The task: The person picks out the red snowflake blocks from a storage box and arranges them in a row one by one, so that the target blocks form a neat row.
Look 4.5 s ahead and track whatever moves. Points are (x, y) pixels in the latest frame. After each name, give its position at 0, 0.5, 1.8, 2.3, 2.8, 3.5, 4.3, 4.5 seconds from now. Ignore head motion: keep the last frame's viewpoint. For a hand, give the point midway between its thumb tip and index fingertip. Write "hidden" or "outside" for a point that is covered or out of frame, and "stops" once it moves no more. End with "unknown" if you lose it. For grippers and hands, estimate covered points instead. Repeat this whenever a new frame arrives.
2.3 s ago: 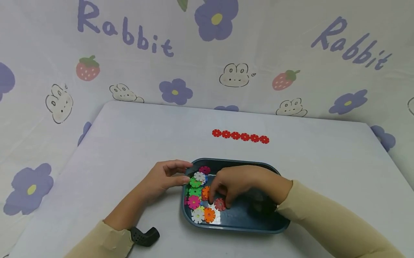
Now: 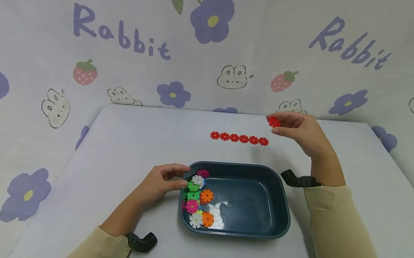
red snowflake block: (274, 122) (275, 140) stops
right hand: (267, 125) (270, 138) (270, 140) (270, 139) (267, 123) (212, 197) (206, 192) (209, 194)

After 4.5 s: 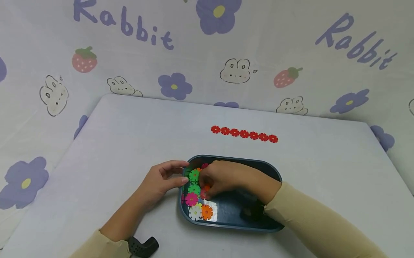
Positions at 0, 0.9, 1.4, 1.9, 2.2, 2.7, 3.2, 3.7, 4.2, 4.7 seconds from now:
red snowflake block: (205, 192) (206, 186) (219, 159) (244, 134) (277, 121) (286, 135) (284, 138) stops
right hand: (208, 188) (208, 184) (217, 159) (242, 134) (271, 122) (280, 134) (278, 137) (279, 137) (256, 136) (208, 210)

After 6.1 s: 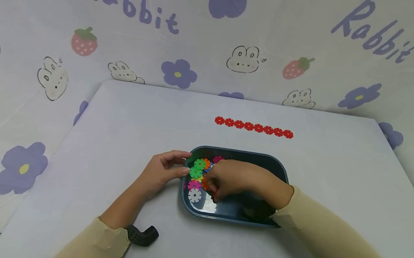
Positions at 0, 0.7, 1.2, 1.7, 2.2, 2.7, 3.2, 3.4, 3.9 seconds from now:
red snowflake block: (213, 195) (247, 139) (299, 116) (304, 133) (300, 138) stops
right hand: (218, 190) (246, 139) (292, 117) (296, 130) (292, 135) stops

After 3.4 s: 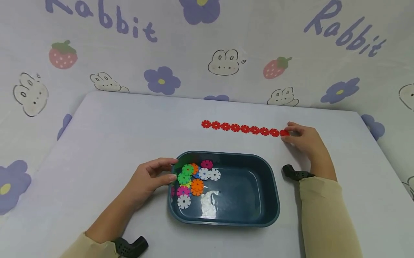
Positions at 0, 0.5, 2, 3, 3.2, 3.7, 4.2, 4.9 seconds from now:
red snowflake block: hidden hidden hidden (197, 184) (197, 184) (200, 183) (193, 176) (206, 160)
right hand: (279, 132) (279, 132) (206, 156) (201, 177) (202, 179) (201, 181) (193, 174) (207, 157)

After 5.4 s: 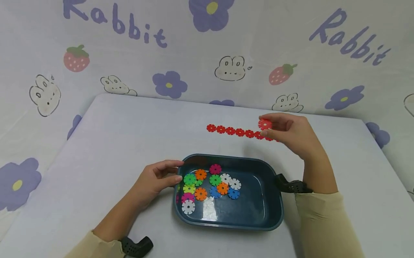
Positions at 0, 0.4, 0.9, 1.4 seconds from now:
red snowflake block: (265, 125) (294, 129) (302, 139) (299, 140)
right hand: (259, 126) (287, 127) (293, 136) (292, 137)

